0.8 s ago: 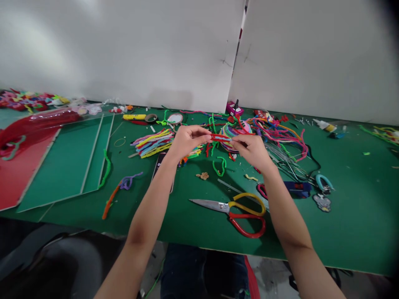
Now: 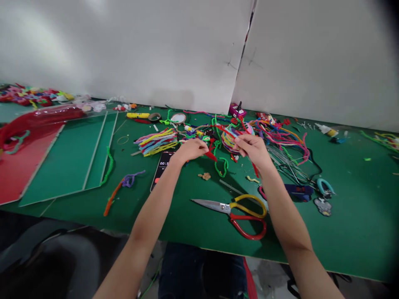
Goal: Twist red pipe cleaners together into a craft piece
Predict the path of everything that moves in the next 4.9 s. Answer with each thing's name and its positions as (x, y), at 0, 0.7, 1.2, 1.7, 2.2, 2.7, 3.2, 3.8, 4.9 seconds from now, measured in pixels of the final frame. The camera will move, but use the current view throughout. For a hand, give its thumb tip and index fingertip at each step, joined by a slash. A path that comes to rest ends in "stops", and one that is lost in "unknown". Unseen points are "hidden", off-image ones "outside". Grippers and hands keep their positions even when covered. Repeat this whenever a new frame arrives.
long red pipe cleaner: (231, 135) (220, 134) (216, 130) (221, 133) (219, 132) (218, 135) (223, 146) (222, 134) (225, 133)
light blue pipe cleaner: hidden (225, 147) (224, 143) (225, 152) (230, 165) (252, 157) (219, 135) (222, 144) (206, 162)
left hand: (209, 149)/(208, 152) (227, 135)/(225, 140) (223, 134)/(222, 138) (224, 137)/(222, 142) (229, 137)/(224, 141) (229, 136)/(229, 142) (225, 142)/(225, 147) (227, 131)/(226, 135) (230, 135)/(224, 144)
right hand: (234, 139)/(233, 145) (223, 142)/(220, 144) (228, 145)/(223, 141) (231, 145)/(229, 144) (229, 147)/(227, 146) (232, 146)/(230, 145) (223, 147)/(224, 157) (231, 144)/(227, 139) (231, 144)/(230, 144)

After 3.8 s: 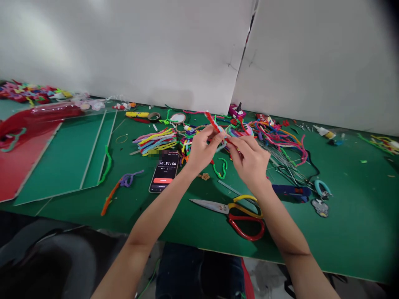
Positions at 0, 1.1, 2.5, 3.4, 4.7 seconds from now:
long red pipe cleaner: (221, 135) (225, 134) (245, 139) (241, 137) (235, 153)
light blue pipe cleaner: (221, 145) (205, 163) (227, 156) (215, 126) (238, 142)
left hand: (227, 132)/(225, 136) (230, 136)/(223, 144) (233, 155)/(227, 162) (226, 135)/(225, 142) (233, 155)/(228, 163)
right hand: (230, 145)/(226, 140) (231, 145)/(229, 145) (245, 134)/(242, 132) (253, 128)/(250, 130) (232, 148)/(230, 149)

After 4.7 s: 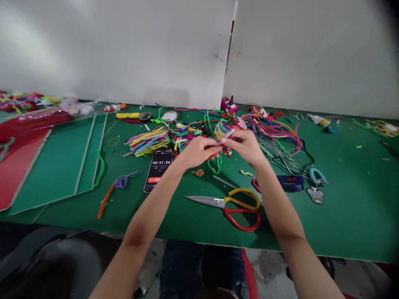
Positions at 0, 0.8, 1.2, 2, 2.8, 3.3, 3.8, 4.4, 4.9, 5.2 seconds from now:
long red pipe cleaner: (224, 146) (223, 138) (220, 140) (214, 158) (227, 136) (221, 132) (214, 154) (217, 148) (221, 134) (223, 132)
light blue pipe cleaner: (227, 135) (224, 133) (219, 137) (206, 160) (216, 131) (216, 137) (209, 152) (211, 148) (214, 134) (212, 137)
left hand: (223, 148)/(219, 157) (220, 141)/(221, 144) (215, 143)/(213, 148) (207, 162)/(204, 164) (211, 138)/(215, 140) (211, 138)/(210, 143) (208, 159)/(205, 161) (209, 148)/(209, 150) (213, 137)/(214, 138) (212, 138)/(213, 128)
right hand: (220, 141)/(220, 142) (218, 133)/(220, 141) (220, 141)/(218, 126) (213, 161)/(209, 160) (218, 140)/(219, 140) (226, 131)/(223, 126) (215, 153)/(208, 152) (211, 149)/(212, 150) (216, 135)/(218, 141) (213, 139)/(214, 137)

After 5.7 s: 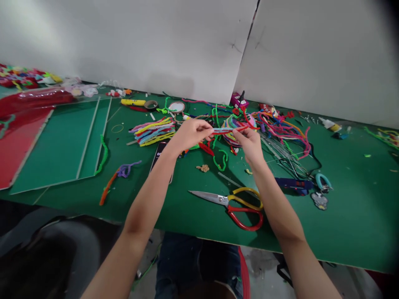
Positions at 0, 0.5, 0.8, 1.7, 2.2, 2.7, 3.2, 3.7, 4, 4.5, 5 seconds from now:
long red pipe cleaner: (238, 130) (238, 130) (240, 128) (238, 129) (231, 136) (236, 133) (234, 133) (221, 147) (222, 149) (230, 141) (227, 138)
light blue pipe cleaner: (222, 130) (225, 129) (224, 131) (226, 132) (221, 140) (227, 136) (224, 135) (215, 155) (216, 155) (226, 140) (224, 137)
left hand: (215, 132)/(215, 134) (219, 126)/(217, 129) (217, 132)/(219, 131) (219, 130)/(218, 135) (219, 145)/(217, 145) (224, 137)/(221, 142) (222, 139)/(220, 147) (226, 151)/(220, 159) (227, 154)/(224, 158) (228, 148)/(222, 155) (227, 145)/(217, 156)
right hand: (232, 130)/(233, 135) (233, 129)/(233, 136) (235, 129)/(235, 135) (234, 131)/(233, 135) (228, 138)/(229, 142) (232, 135)/(231, 138) (229, 134)/(231, 139) (222, 142)/(225, 145) (222, 145)/(225, 148) (233, 134)/(237, 136) (232, 132)/(236, 137)

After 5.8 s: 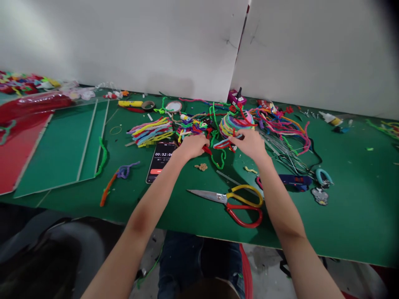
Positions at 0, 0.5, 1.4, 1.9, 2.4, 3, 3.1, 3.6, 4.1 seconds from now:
folded red pipe cleaner piece: (206, 149) (208, 132) (219, 131) (224, 138) (221, 134) (217, 135) (217, 137) (210, 142) hidden
long red pipe cleaner: (224, 145) (216, 155) (216, 154) (216, 154) (216, 154) (216, 154) (216, 154) (216, 154) (215, 151)
light blue pipe cleaner: (221, 144) (213, 155) (215, 153) (215, 153) (215, 153) (215, 153) (215, 153) (215, 153) (214, 150)
left hand: (203, 149)/(207, 148) (212, 132)/(210, 130) (216, 131)/(215, 133) (227, 140)/(225, 147) (221, 131)/(220, 135) (218, 130)/(218, 139) (220, 133)/(217, 143) (209, 141)/(204, 150) (215, 144)/(212, 144)
right hand: (230, 137)/(235, 139) (220, 146)/(226, 149) (224, 131)/(220, 134) (225, 129)/(224, 132) (227, 126)/(225, 129) (225, 134)/(228, 144) (223, 136)/(226, 145) (226, 143)/(223, 138) (223, 148)/(223, 146)

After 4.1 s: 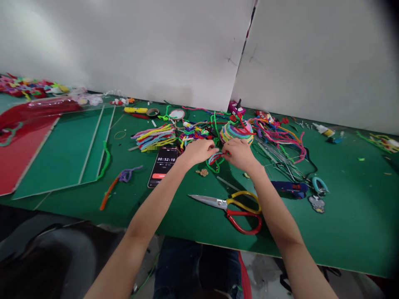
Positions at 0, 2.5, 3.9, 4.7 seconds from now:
long red pipe cleaner: (216, 157) (219, 155) (219, 127) (221, 133)
light blue pipe cleaner: (215, 156) (221, 151) (215, 132) (218, 133)
left hand: (217, 150)/(213, 151) (228, 146)/(233, 151) (213, 123)/(214, 126) (221, 135)/(222, 133)

